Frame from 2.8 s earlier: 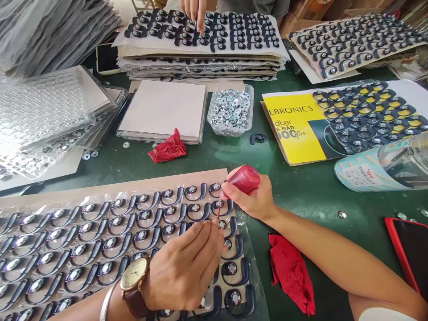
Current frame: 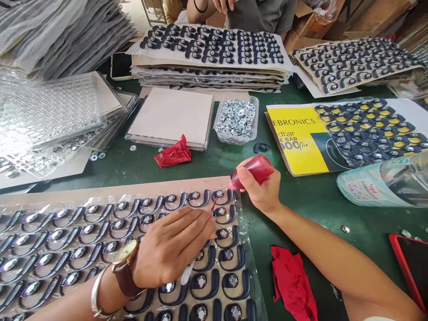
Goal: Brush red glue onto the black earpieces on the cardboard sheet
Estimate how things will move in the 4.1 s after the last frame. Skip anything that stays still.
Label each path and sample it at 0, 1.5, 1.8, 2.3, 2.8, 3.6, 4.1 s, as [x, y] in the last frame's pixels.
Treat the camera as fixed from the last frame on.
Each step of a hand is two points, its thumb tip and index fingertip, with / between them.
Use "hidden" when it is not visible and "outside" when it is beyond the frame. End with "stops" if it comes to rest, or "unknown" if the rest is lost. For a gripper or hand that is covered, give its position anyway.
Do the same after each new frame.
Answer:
red glue squeeze bottle: [254, 171] [243, 170] [245, 168] [247, 169] [246, 170] [249, 168] [245, 169]
red-tipped metal tweezers: [199, 239] [218, 237] [214, 240] [206, 222] [195, 226] stops
left hand: [205, 237]/[217, 224] [220, 241]/[226, 227] [219, 234]/[225, 222] [216, 228]/[223, 219] [204, 217]/[219, 212] [204, 218]/[218, 214] [205, 221]/[219, 216]
right hand: [237, 171]/[237, 177] [226, 171]/[229, 182] [228, 167]/[233, 183] [230, 168]/[235, 183] [229, 169]/[234, 185] [233, 168]/[234, 177] [230, 170]/[233, 178]

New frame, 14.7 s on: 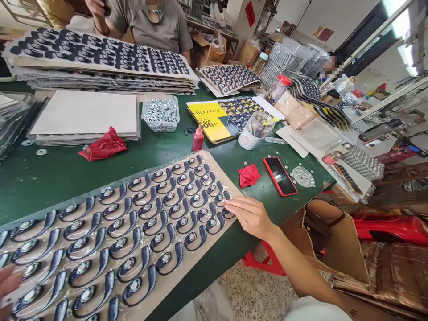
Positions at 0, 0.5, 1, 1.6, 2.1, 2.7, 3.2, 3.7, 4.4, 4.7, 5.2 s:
red-tipped metal tweezers: hidden hidden [217, 236] [234, 230] [222, 231] [216, 228] [222, 229] [224, 226] stops
cardboard sheet of black earpieces: [124, 239] [139, 226] [137, 230] stops
right hand: [235, 211]/[224, 210] [231, 212]/[230, 204] [230, 238]/[230, 211] [239, 239]/[232, 230] [228, 242]/[222, 234] [227, 245]/[228, 229] [235, 247]/[233, 230] [237, 242]/[236, 226] stops

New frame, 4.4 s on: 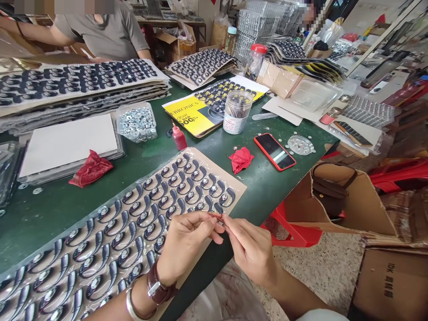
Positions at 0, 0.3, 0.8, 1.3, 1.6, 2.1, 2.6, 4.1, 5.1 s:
red-tipped metal tweezers: [214, 217] [215, 216] [215, 217] [218, 223] [216, 220] [217, 226] [218, 219] [223, 201] [223, 195]
left hand: [216, 216]/[222, 228] [217, 217]/[222, 227] [225, 221]/[223, 222] [221, 226]/[223, 230] [216, 223]/[221, 228] [217, 226]/[217, 204] [216, 220]/[206, 232] [225, 214]/[223, 203] [225, 208]/[223, 196]
right hand: [233, 229]/[224, 215] [234, 231]/[224, 217] [233, 231]/[225, 216] [233, 234]/[226, 224] [229, 230]/[223, 222] [232, 229]/[226, 217] [246, 212]/[237, 199] [241, 177]/[231, 184] [243, 176]/[231, 186]

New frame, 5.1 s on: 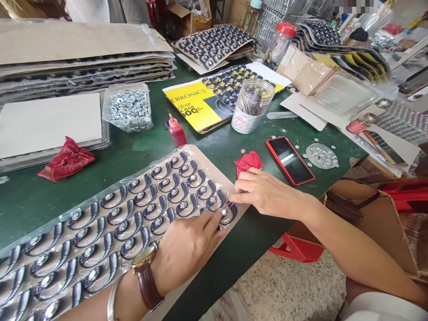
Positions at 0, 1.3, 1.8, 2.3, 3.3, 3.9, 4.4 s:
red glue squeeze bottle: [177, 132] [177, 132] [177, 132] [119, 159] outside outside outside
red-tipped metal tweezers: [223, 214] [225, 213] outside hidden outside outside outside
left hand: [223, 233]/[223, 215] [226, 232]/[225, 215] [177, 249]/[183, 208] unknown
right hand: [249, 191]/[233, 200] [251, 192]/[237, 200] [214, 236]/[193, 231] unknown

